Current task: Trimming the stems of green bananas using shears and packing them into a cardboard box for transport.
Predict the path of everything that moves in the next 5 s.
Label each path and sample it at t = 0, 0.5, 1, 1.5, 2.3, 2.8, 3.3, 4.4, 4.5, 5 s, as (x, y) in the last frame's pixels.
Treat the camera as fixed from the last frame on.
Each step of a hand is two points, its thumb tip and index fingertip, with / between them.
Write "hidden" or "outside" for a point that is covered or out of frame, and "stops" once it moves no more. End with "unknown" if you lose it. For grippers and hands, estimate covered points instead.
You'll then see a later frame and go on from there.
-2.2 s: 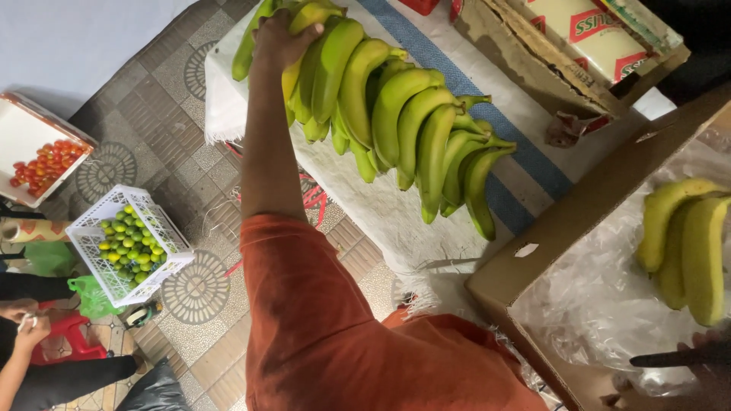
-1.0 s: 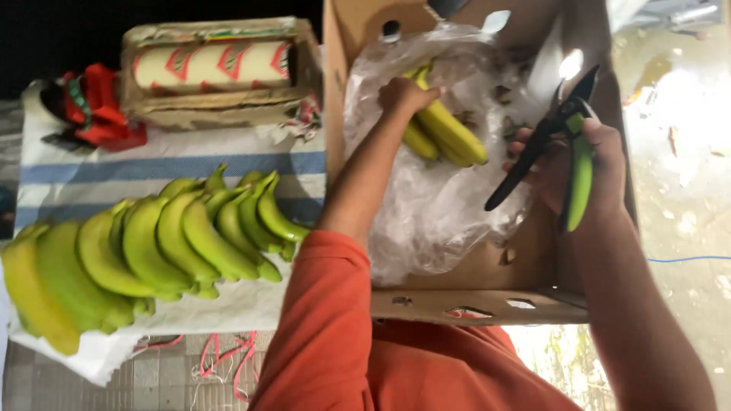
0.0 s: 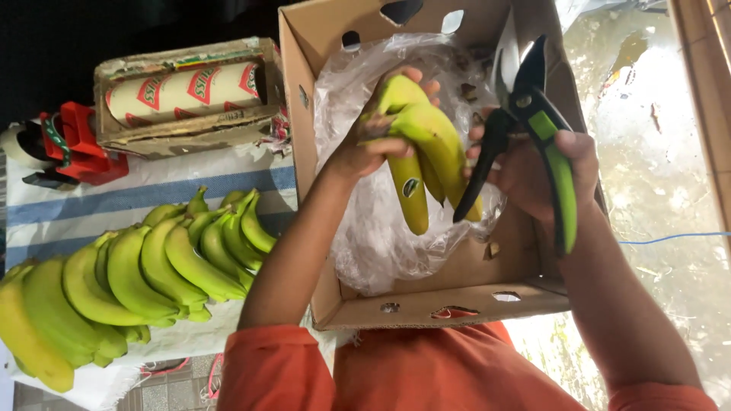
black and green pruning shears: (522, 123) (458, 176) (449, 184) (456, 173) (463, 175) (494, 146) (483, 169) (477, 174) (465, 180) (465, 180)
small yellow-green banana bunch with sticker: (423, 148) (406, 156) (419, 153) (421, 175) (412, 180) (412, 176) (438, 170) (407, 110) (405, 112) (406, 117)
left hand: (408, 153)/(417, 77) (413, 140)/(415, 82) (426, 145)/(427, 87) (437, 146)/(430, 103) (429, 149)/(422, 117) (407, 163)/(416, 136) (464, 141)/(446, 108) (433, 136)/(419, 91) (430, 139)/(421, 95) (429, 148)/(429, 100)
right hand: (561, 138)/(488, 114) (490, 187)/(420, 185) (482, 197)/(417, 194) (488, 180)/(424, 179) (501, 171)/(445, 185) (491, 166)/(470, 143) (468, 149)/(460, 158) (488, 219)/(447, 165) (478, 224)/(443, 176) (459, 223)/(446, 179)

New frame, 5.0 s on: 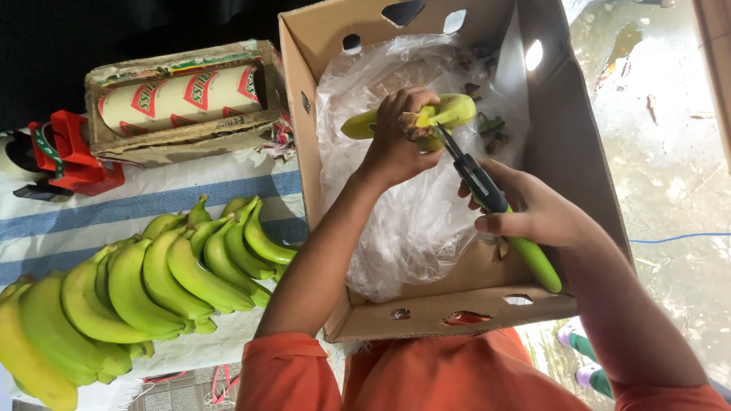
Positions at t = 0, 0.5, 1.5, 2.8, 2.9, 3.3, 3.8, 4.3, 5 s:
black and green pruning shears: (480, 185) (488, 184) (474, 185) (512, 131) (521, 128) (486, 159) stops
small yellow-green banana bunch with sticker: (413, 120) (411, 126) (398, 128) (417, 157) (416, 154) (393, 135) (373, 121) (373, 134) (380, 151)
left hand: (437, 150)/(438, 102) (435, 154)/(448, 112) (423, 142)/(436, 112) (417, 106)/(452, 103) (435, 121)/(449, 104) (455, 151)/(444, 87) (424, 107)/(437, 79) (424, 118)/(432, 86) (433, 147)/(435, 98)
right hand: (475, 230)/(458, 184) (480, 214)/(462, 188) (460, 207)/(464, 202) (541, 118)/(488, 129) (558, 117)/(490, 127) (478, 200)/(475, 142) (461, 193)/(499, 131) stops

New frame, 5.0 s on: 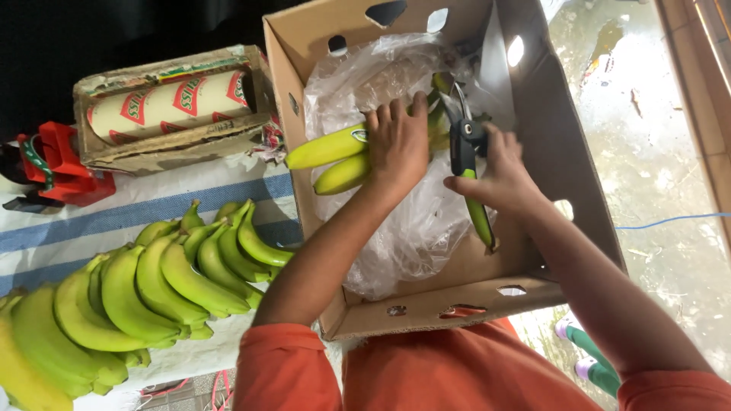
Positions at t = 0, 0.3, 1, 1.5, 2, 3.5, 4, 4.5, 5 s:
black and green pruning shears: (466, 148) (493, 141) (476, 153) (468, 154) (483, 149) (499, 128) (505, 113) (510, 111) (467, 160)
small yellow-green banana bunch with sticker: (368, 146) (394, 119) (404, 145) (405, 143) (432, 106) (424, 138) (410, 125) (400, 127) (397, 159)
left hand: (420, 141)/(419, 92) (432, 155)/(429, 94) (395, 108)/(425, 93) (416, 134)/(426, 110) (433, 126)/(405, 54) (417, 92)/(450, 111) (401, 79)/(433, 107) (388, 78)/(430, 111) (390, 111)/(431, 152)
right hand: (447, 188)/(485, 122) (484, 182)/(471, 132) (477, 194)/(450, 141) (468, 184)/(443, 153) (480, 183)/(461, 138) (478, 154)/(487, 99) (542, 113)/(473, 123) (523, 142)/(474, 125) (457, 225)/(469, 162)

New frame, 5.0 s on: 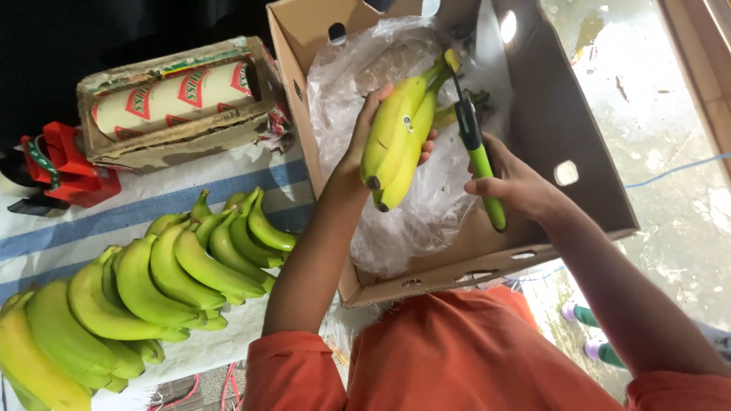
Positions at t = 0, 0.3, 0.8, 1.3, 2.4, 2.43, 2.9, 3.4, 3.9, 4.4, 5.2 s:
black and green pruning shears: (469, 131) (465, 133) (470, 130) (472, 133) (485, 128) (485, 128) (485, 132) (494, 143) (495, 154) (496, 156) (505, 168)
small yellow-green banana bunch with sticker: (402, 135) (404, 144) (420, 156) (416, 137) (412, 113) (413, 113) (431, 120) (417, 106) (410, 106) (411, 105) (398, 101)
left hand: (393, 86)/(434, 126) (396, 97)/(432, 129) (418, 105)/(422, 107) (435, 127)/(392, 74) (429, 138)/(399, 71) (430, 139)/(401, 72) (446, 147)/(419, 79) (421, 138)/(406, 73) (406, 136)/(412, 77) (411, 136)/(414, 77) (401, 121)/(412, 78)
right hand: (464, 192)/(470, 136) (449, 192)/(473, 121) (467, 189)/(468, 119) (464, 173)/(457, 138) (503, 150)/(453, 140) (503, 150)/(454, 142) (476, 153)/(462, 148) (507, 172)/(462, 153) (505, 185)/(475, 165) (495, 187)/(478, 176) (518, 197)/(484, 182)

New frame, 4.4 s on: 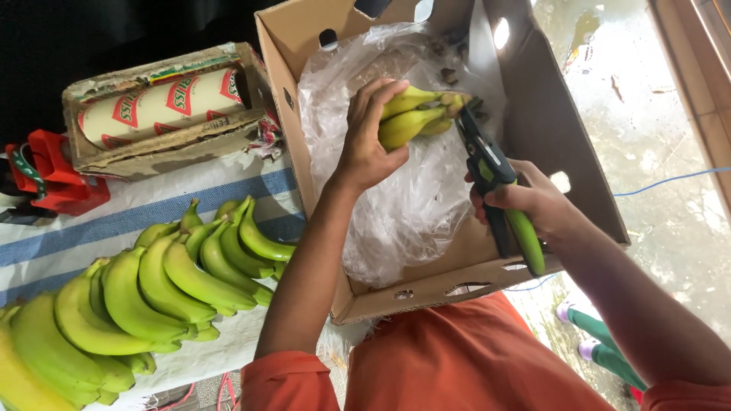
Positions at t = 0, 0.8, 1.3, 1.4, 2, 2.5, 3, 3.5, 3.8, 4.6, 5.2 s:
black and green pruning shears: (488, 167) (497, 178) (498, 176) (500, 172) (496, 175) (494, 168) (457, 136) (454, 135) (457, 138) (464, 139) (456, 141)
small yellow-green banana bunch with sticker: (402, 114) (388, 109) (385, 102) (386, 104) (402, 115) (389, 135) (394, 169) (397, 173) (409, 174) (401, 167) (412, 173)
left hand: (402, 145)/(404, 86) (392, 129)/(403, 86) (401, 119)/(422, 100) (403, 122)/(428, 107) (399, 133)/(405, 89) (387, 119)/(366, 59) (394, 114)/(422, 118) (405, 122)/(427, 133) (414, 123)/(433, 138) (409, 123)/(399, 104) (418, 124)/(400, 105)
right hand: (487, 199)/(470, 186) (510, 209)/(476, 191) (515, 198)/(479, 193) (520, 191)/(480, 190) (505, 198)/(476, 187) (478, 221)/(480, 144) (441, 182)/(473, 100) (435, 178)/(471, 105) (443, 177)/(470, 122) (455, 181)/(479, 104) (448, 179)/(481, 100)

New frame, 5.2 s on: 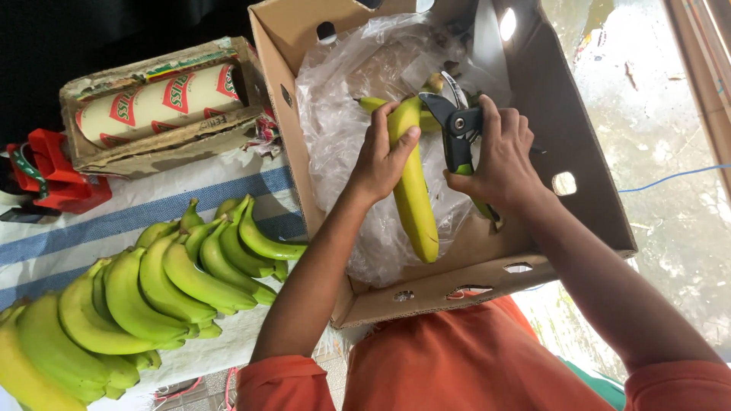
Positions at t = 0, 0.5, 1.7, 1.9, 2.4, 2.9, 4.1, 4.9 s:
black and green pruning shears: (459, 139) (460, 140) (471, 144) (475, 146) (479, 157) (486, 165) (473, 142) (461, 156)
small yellow-green banana bunch with sticker: (412, 174) (422, 173) (392, 163) (382, 178) (373, 178) (366, 177) (358, 176) (346, 184)
left hand: (418, 124)/(400, 102) (432, 132)/(404, 102) (391, 116)/(402, 100) (394, 130)/(415, 120) (398, 135)/(424, 140) (389, 129)/(414, 139) (380, 133)/(405, 144) (378, 141)/(393, 145)
right hand: (450, 179)/(485, 97) (448, 175)/(493, 93) (486, 182)/(447, 144) (481, 180)/(451, 139) (464, 194)/(472, 106) (489, 168)/(461, 155) (479, 198)/(465, 112) (468, 203)/(454, 134)

